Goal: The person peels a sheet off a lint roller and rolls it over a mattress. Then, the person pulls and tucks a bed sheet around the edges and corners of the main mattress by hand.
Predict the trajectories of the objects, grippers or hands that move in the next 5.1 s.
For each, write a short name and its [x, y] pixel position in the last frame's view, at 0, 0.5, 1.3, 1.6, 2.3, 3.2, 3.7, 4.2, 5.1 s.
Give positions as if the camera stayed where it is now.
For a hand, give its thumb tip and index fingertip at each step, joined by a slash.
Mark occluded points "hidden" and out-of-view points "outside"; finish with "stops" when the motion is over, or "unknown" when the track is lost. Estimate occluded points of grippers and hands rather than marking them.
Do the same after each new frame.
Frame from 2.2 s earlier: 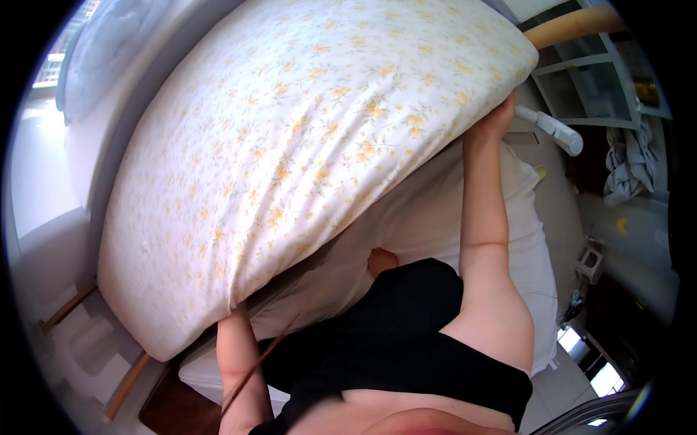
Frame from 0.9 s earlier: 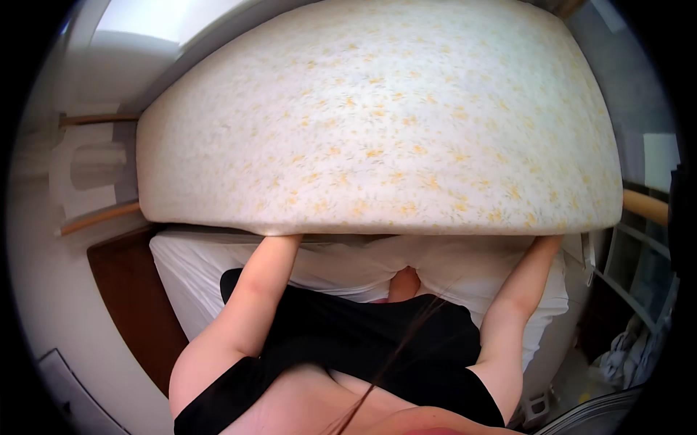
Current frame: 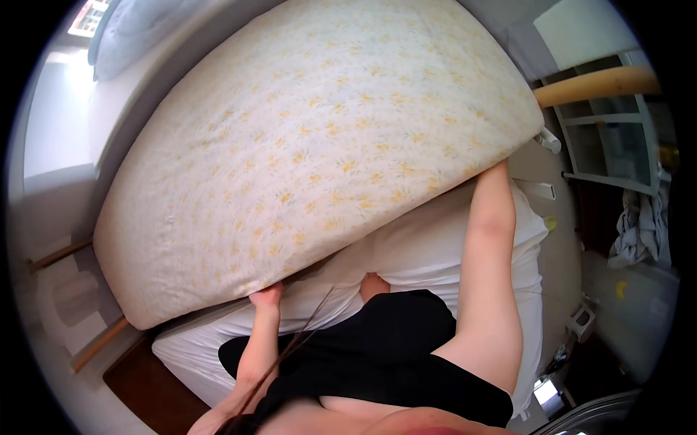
yellow floral mattress: [316, 147] [316, 148] [289, 161] stops
white lint roller: [548, 141] [555, 146] [570, 145] [541, 119] outside [323, 84] [229, 69] [240, 102] [126, 205]
left hand: [243, 271]/[255, 254] [229, 271]/[254, 254] [320, 253]/[323, 218] [317, 251]/[324, 220] [319, 246]/[320, 221] [317, 243]/[316, 219] [317, 243]/[316, 221] [314, 245]/[320, 220] [198, 359]/[209, 369]
right hand: [509, 115]/[500, 103] [533, 130]/[521, 121] [539, 124]/[541, 126] [519, 119]/[520, 125] [410, 5]/outside [365, 91]/[345, 81] [253, 48]/[238, 50] [265, 84]/[247, 84] [139, 220]/[128, 207]

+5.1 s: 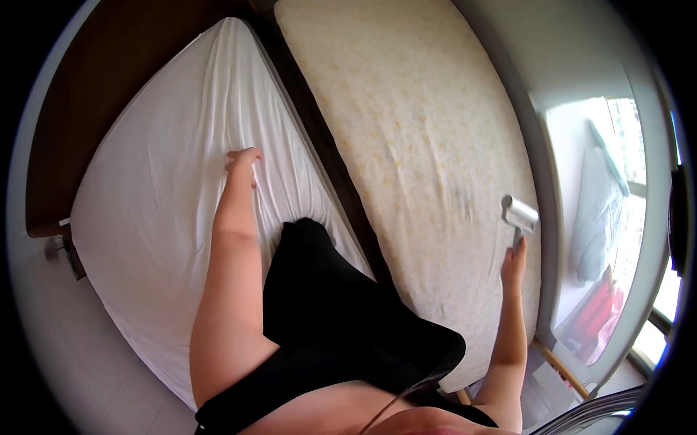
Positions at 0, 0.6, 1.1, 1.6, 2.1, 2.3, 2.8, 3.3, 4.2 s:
white lint roller: [519, 215] outside outside outside outside outside [370, 15] stops
white bed sheet: [174, 196] [174, 196] [174, 196] [174, 196] [174, 196] [174, 196] [174, 196] [254, 255] [254, 227]
left hand: [259, 155]/[231, 157] [261, 154]/[234, 162] [255, 145]/[230, 155] [243, 139]/[220, 156] [411, 191]/[396, 218] [410, 196]/[396, 225] [352, 224]/[343, 246] [334, 220]/[331, 223] [344, 176]/[347, 180]
right hand: [508, 248]/[520, 235] [350, 9]/[360, 8] [357, 13]/[366, 10] [362, 18]/[369, 14] [356, 24]/[359, 19] [369, 19]/[358, 14] [242, 113]/[220, 117] [215, 135]/[215, 133] [255, 50]/[253, 46]

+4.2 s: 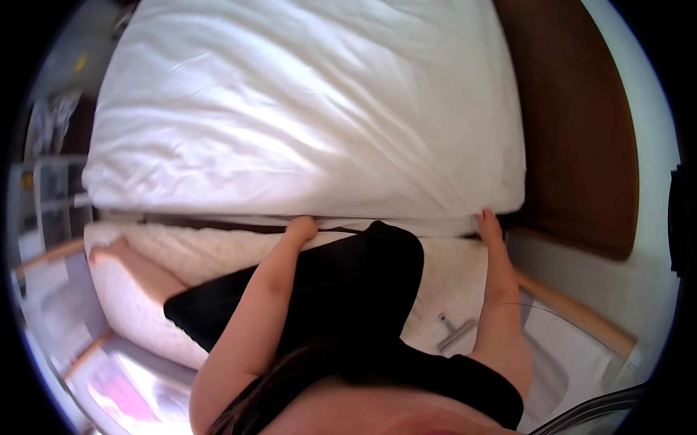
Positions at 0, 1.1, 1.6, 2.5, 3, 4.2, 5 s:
white bed sheet: [316, 109] [385, 118] [368, 130] [409, 121] [466, 148] [481, 146] [472, 150]
left hand: [314, 224]/[310, 223] [386, 203]/[384, 175] [389, 205]/[383, 176] [386, 206]/[383, 168] [469, 187]/[464, 183] [516, 214]/[513, 214] [504, 218]/[503, 214]
right hand: [477, 214]/[482, 213] [514, 205]/[510, 206] [524, 203]/[518, 201] [505, 210]/[499, 206] [509, 216]/[504, 209] [509, 213]/[509, 207] [523, 222]/[521, 213]

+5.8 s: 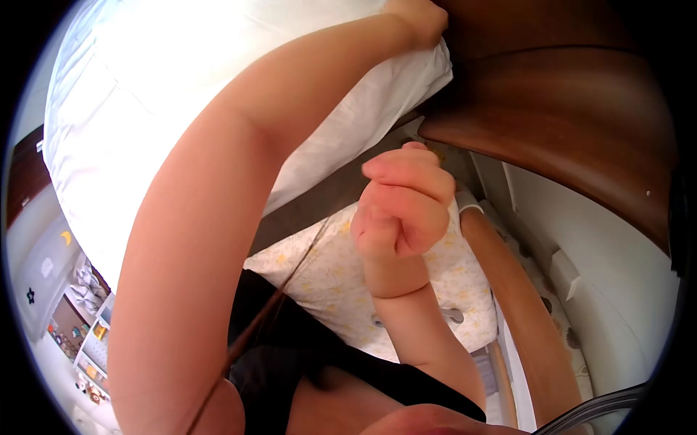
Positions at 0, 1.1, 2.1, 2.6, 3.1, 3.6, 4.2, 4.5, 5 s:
white bed sheet: [174, 76] [166, 150] [190, 137] [191, 136] [190, 138] [188, 141] [184, 142] [188, 143] [186, 147]
left hand: [432, 27]/[426, 32] [225, 198]/[176, 156] unknown
right hand: [365, 190]/[366, 192] [397, 104]/[404, 94] [415, 111]/[413, 101] [421, 121]/[416, 104] [419, 109]/[410, 93] [417, 106]/[409, 86] [413, 116]/[405, 93] [404, 105]/[412, 99] [383, 97]/[411, 98]

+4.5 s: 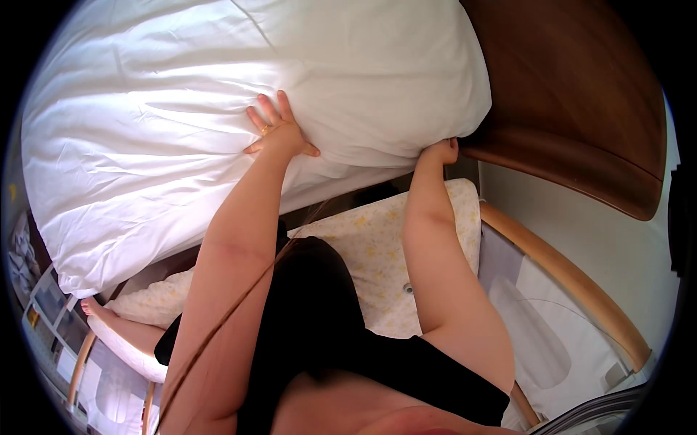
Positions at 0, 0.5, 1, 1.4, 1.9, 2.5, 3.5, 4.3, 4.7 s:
white bed sheet: [240, 98] [241, 101] hidden hidden hidden hidden hidden [231, 122] [210, 118]

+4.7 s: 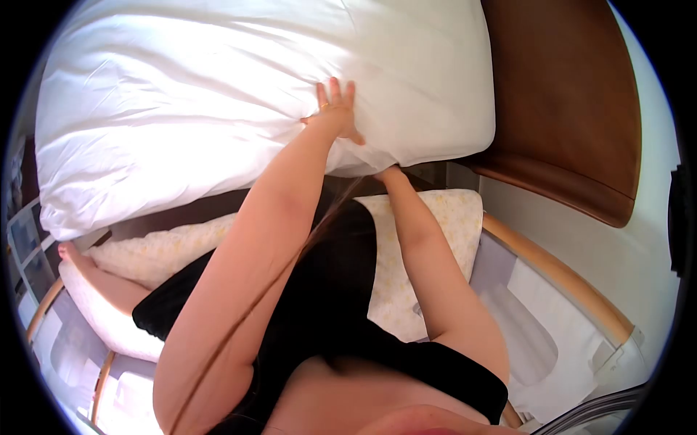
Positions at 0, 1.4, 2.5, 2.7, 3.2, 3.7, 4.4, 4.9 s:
white bed sheet: [261, 87] [232, 1] [232, 1] [232, 1] [232, 1] [232, 1] [39, 197] [50, 178]
left hand: [364, 141]/[351, 85] [142, 341]/[136, 342] [151, 338]/[146, 337] [139, 337]/[138, 336] [69, 294]/[70, 295] stops
right hand: [363, 153]/[368, 140] [79, 301]/[72, 284] [70, 241]/[57, 229] [72, 235]/[60, 222] [78, 229]/[67, 214] [55, 251]/[54, 251] [68, 246]/[68, 243] [79, 240]/[81, 237]

